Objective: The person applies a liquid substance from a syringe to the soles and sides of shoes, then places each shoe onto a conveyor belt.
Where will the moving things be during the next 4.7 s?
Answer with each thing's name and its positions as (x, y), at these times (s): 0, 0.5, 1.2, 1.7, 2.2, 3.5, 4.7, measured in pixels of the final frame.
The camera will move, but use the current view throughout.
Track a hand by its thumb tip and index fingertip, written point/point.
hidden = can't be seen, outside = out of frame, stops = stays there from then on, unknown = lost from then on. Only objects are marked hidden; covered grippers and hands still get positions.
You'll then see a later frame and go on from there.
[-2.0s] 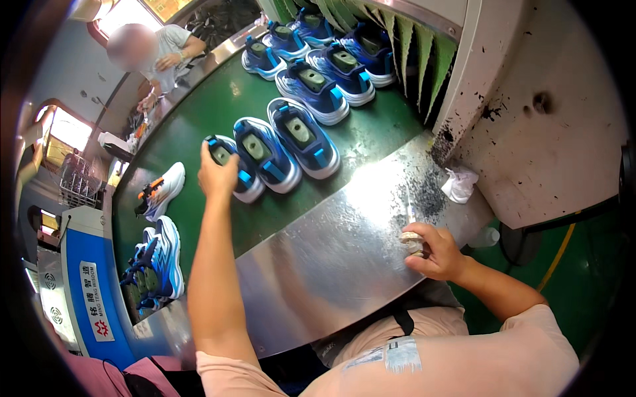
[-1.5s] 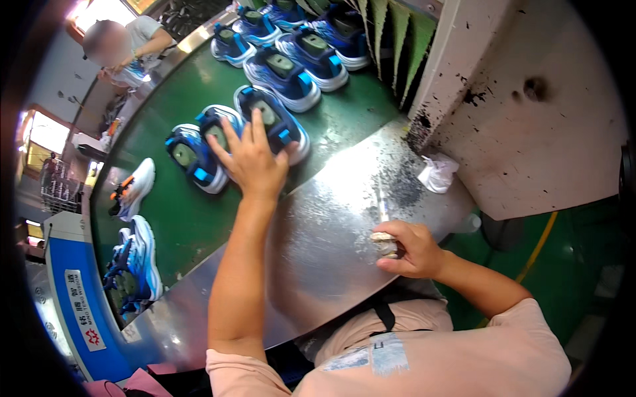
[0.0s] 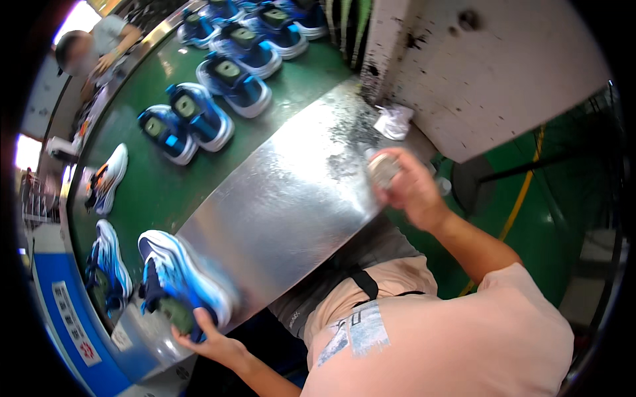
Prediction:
syringe with taped plunger: (381, 169) (385, 152) (169, 279) (182, 281) (242, 280) (271, 277) (315, 237)
blue sneaker with white sole: (184, 281) (208, 280) (302, 254) (310, 250) (273, 279) (194, 300) (220, 290)
left hand: (197, 314)/(173, 316) (236, 301)/(228, 275) (326, 314)/(321, 298) (333, 309)/(328, 293) (311, 323)/(307, 310) (196, 344)/(173, 307) (222, 267)/(204, 232)
right hand: (394, 179)/(375, 161) (389, 171)/(381, 155) (116, 229)/(163, 278) (108, 254)/(176, 263) (214, 275)/(255, 267) (315, 234)/(276, 275) (357, 200)/(316, 225)

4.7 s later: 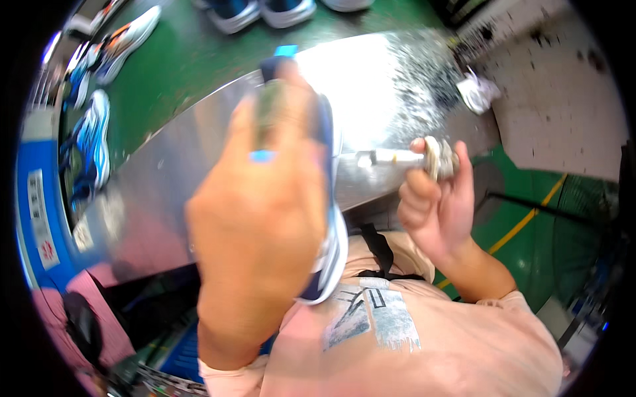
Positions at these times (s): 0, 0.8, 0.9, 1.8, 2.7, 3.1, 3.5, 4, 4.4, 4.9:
syringe with taped plunger: (405, 159) (404, 225) (439, 222) (384, 172) (305, 86) (311, 86) (308, 79) (287, 73) (274, 80) (421, 104)
blue sneaker with white sole: (298, 179) (314, 240) (303, 243) (236, 174) (214, 118) (220, 118) (223, 115) (220, 124) (207, 134) (169, 38)
left hand: (300, 147)/(291, 91) (318, 281)/(307, 296) (305, 283)/(293, 296) (191, 222)/(173, 154) (167, 102)/(152, 101) (176, 95)/(161, 96) (176, 94)/(162, 95) (170, 117)/(157, 113) (158, 130)/(141, 126) (170, 22)/(132, 23)
right hand: (462, 139)/(420, 145) (549, 245)/(423, 198) (578, 250)/(456, 209) (473, 212)/(375, 169) (283, 123)/(300, 65) (288, 116)/(304, 63) (283, 104)/(299, 58) (272, 114)/(280, 61) (256, 121)/(269, 68) (400, 143)/(414, 105)

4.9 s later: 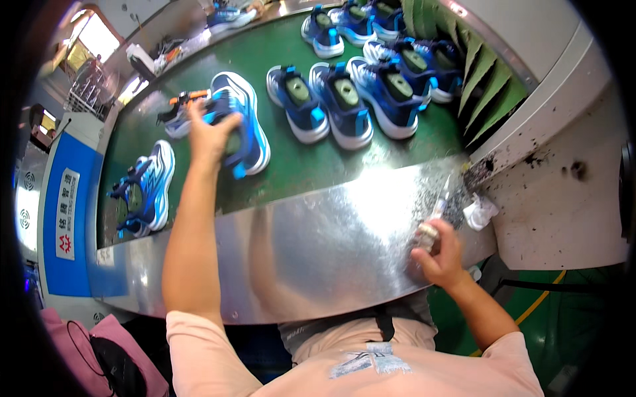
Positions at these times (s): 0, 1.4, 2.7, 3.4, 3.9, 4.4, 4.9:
syringe with taped plunger: (433, 220) (402, 266) (415, 289) (403, 253) (453, 248) (467, 207) (489, 195)
blue sneaker with white sole: (298, 102) (298, 102) (298, 102) (304, 119) (367, 121) stops
blue sneaker with white sole: (237, 124) (248, 119) (251, 124) (315, 114) stops
white and orange sneaker: (184, 112) (285, 32) (306, 56) stops
blue sneaker with white sole: (151, 189) (151, 189) (151, 189) (151, 189) (151, 189) (259, 194) (299, 221)
left hand: (239, 109)/(205, 93) (244, 55)/(235, 47) (250, 104)/(245, 83) (302, 110)/(300, 93) (200, 171)/(168, 159) (249, 203)/(223, 191) (326, 234)/(328, 177)
right hand: (413, 253)/(427, 221) (385, 292)/(395, 262) (392, 316)/(404, 291) (384, 279)/(396, 251) (431, 275)/(447, 245) (460, 222)/(464, 201) (492, 188)/(483, 181)

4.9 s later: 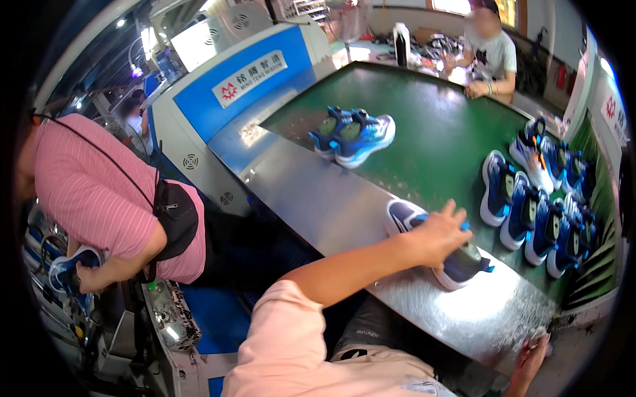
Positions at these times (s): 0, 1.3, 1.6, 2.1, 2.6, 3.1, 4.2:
syringe with taped plunger: (537, 337) (465, 220) (472, 223) (505, 271) (510, 305) (498, 307) (484, 303)
blue sneaker with white sole: (437, 243) (459, 299) (458, 299) (437, 285) (440, 283) (439, 269) (502, 265)
left hand: (435, 269)/(470, 231) (476, 347)/(484, 335) (478, 341)/(485, 332) (454, 337)/(467, 329) (444, 322)/(454, 316) (415, 295)/(431, 264) (474, 231)/(468, 209)
right hand: (543, 333)/(542, 324) (498, 162)/(458, 202) (512, 169)/(475, 214) (553, 252)/(513, 265) (546, 310)/(513, 310) (545, 310)/(490, 312) (499, 330)/(484, 301)

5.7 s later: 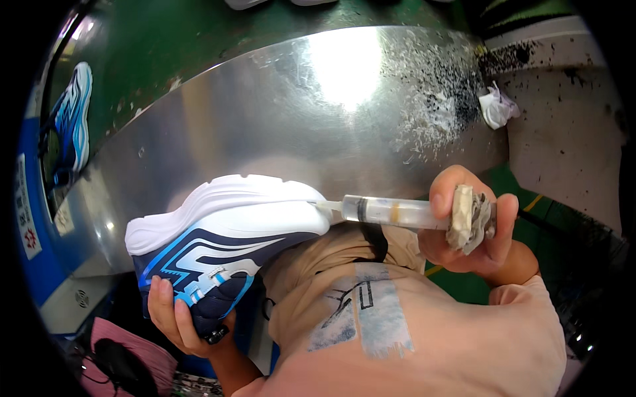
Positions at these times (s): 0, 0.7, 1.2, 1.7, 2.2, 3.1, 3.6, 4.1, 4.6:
syringe with taped plunger: (417, 213) (337, 201) (448, 123) (427, 140) (390, 89) (375, 86) (396, 83) (421, 76) (144, 81)
blue sneaker with white sole: (224, 243) (189, 160) (157, 11) outside stops
blue sneaker with white sole: (72, 121) (72, 121) (72, 121) (69, 150) (99, 155) (173, 111) (196, 152) (203, 154) (259, 158)
left hand: (221, 287)/(175, 298) (155, 210)/(124, 147) (150, 4)/(125, 0) (63, 175)/(56, 181) (107, 177)/(82, 180) (209, 177)/(148, 134) (186, 189)/(191, 145) (190, 193)/(194, 148) (269, 215)/(272, 194)
right hand: (532, 197)/(417, 208) (415, 287)/(338, 199) (440, 166)/(445, 126) (394, 187)/(417, 148) (374, 117)/(383, 91) (370, 106)/(373, 81) (393, 97)/(394, 72) (413, 96)/(416, 77) outside/(111, 67)

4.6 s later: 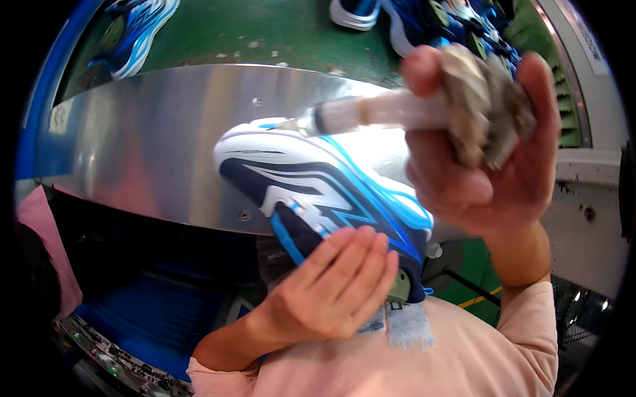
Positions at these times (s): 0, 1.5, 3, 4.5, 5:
syringe with taped plunger: (412, 109) (452, 258) (408, 241) (484, 262) (456, 254)
blue sneaker with white sole: (323, 203) (301, 216) (390, 204) (313, 252) (267, 217)
left hand: (371, 275)/(384, 258) (328, 275)/(341, 266) (343, 163)/(340, 84) (313, 299)/(305, 303) (241, 252)/(210, 235)
right hand: (531, 47)/(401, 51) (533, 263)/(438, 251) (447, 294)/(385, 228) (561, 265)/(483, 259) (520, 263)/(441, 251)

